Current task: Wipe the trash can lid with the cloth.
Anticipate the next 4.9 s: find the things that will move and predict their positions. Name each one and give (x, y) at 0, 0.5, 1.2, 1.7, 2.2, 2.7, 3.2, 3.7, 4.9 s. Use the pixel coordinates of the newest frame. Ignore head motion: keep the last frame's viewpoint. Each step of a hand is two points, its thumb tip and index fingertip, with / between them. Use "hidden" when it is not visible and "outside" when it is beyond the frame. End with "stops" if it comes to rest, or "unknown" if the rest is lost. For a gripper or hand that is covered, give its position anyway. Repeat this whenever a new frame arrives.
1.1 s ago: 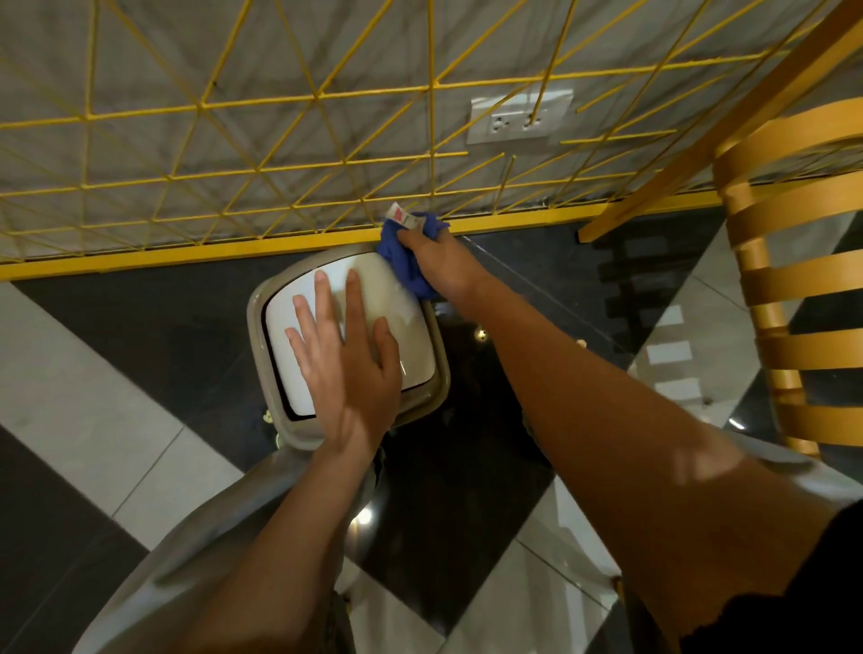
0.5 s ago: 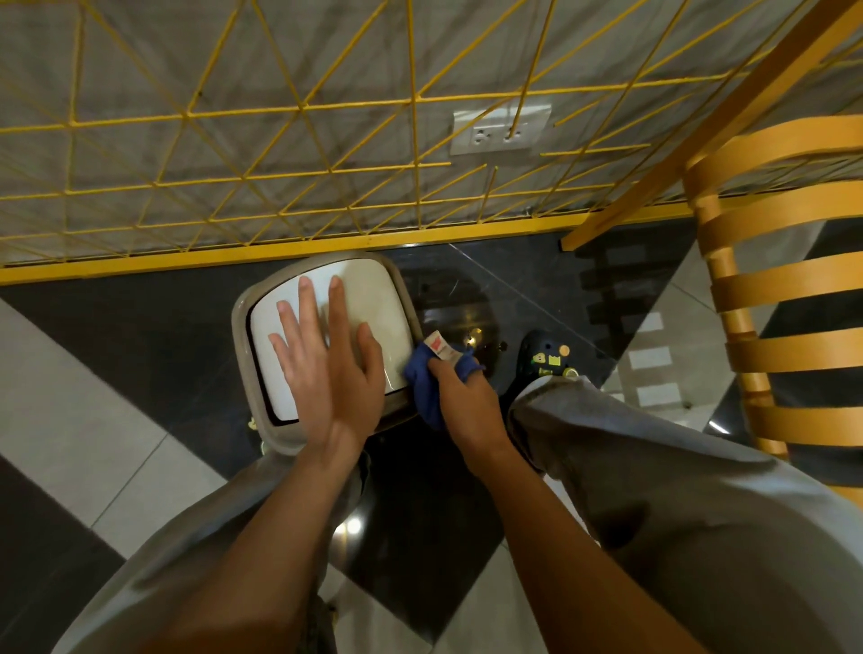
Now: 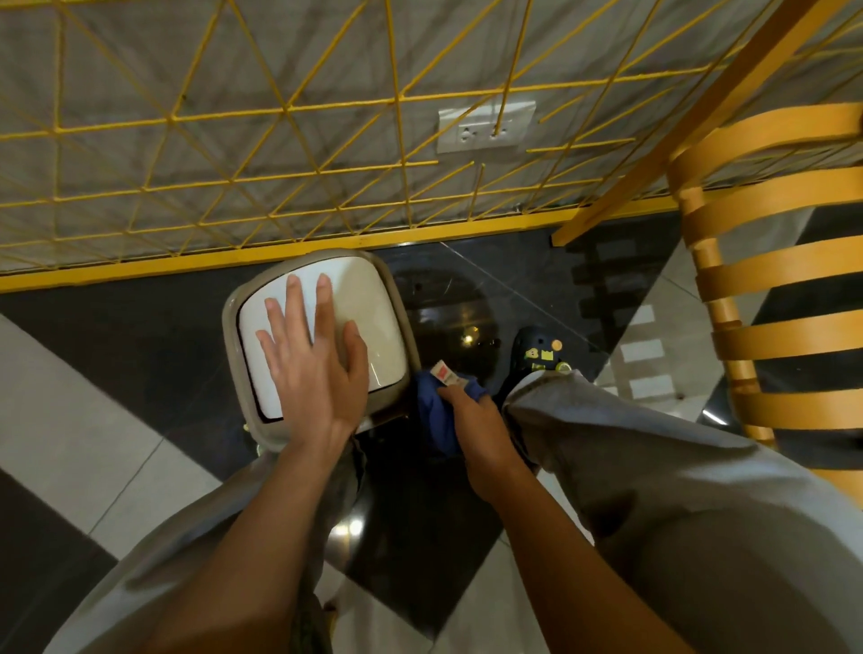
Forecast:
blue cloth: (441, 409) (430, 402) (414, 398) (411, 409) (401, 291) (399, 270) (403, 272) (426, 377) (430, 415)
beige trash can with white lid: (320, 348) (327, 350) (325, 353) (323, 355) (325, 352) (321, 353) (319, 355) (316, 357) (351, 334)
left hand: (347, 325)/(322, 281) (339, 338)/(328, 288) (347, 345)/(330, 296) (347, 346)/(330, 296) (350, 346)/(330, 298) (350, 346)/(332, 298) (353, 339)/(332, 299) (350, 344)/(333, 300) (269, 270)/(273, 260)
right hand: (439, 388)/(432, 391) (412, 410)/(450, 373) (399, 394)/(423, 357) (392, 423)/(407, 379) (401, 303)/(398, 274) (405, 297)/(422, 248) (404, 292)/(418, 255) (405, 383)/(436, 360) (439, 389)/(427, 390)

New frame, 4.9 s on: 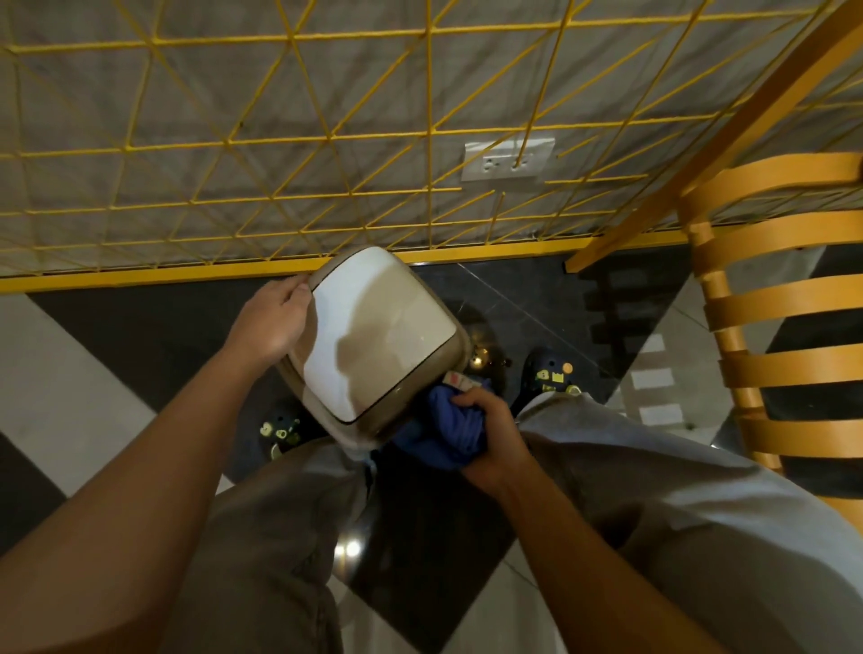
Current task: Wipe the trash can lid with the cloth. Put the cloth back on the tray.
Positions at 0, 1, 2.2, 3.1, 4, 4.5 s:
blue cloth: (445, 425) (421, 215) (414, 238) (419, 376) outside hidden
beige trash can with white lid: (374, 344) (410, 325) (408, 324) (409, 324) (422, 332) (422, 332)
left hand: (304, 279)/(306, 271) (393, 382)/(338, 315) (387, 372)/(327, 310) (346, 290)/(371, 252) outside unknown
right hand: (453, 401)/(443, 400) (409, 226)/(424, 159) (413, 260)/(409, 190) (419, 420)/(392, 365) outside/(851, 292) unknown

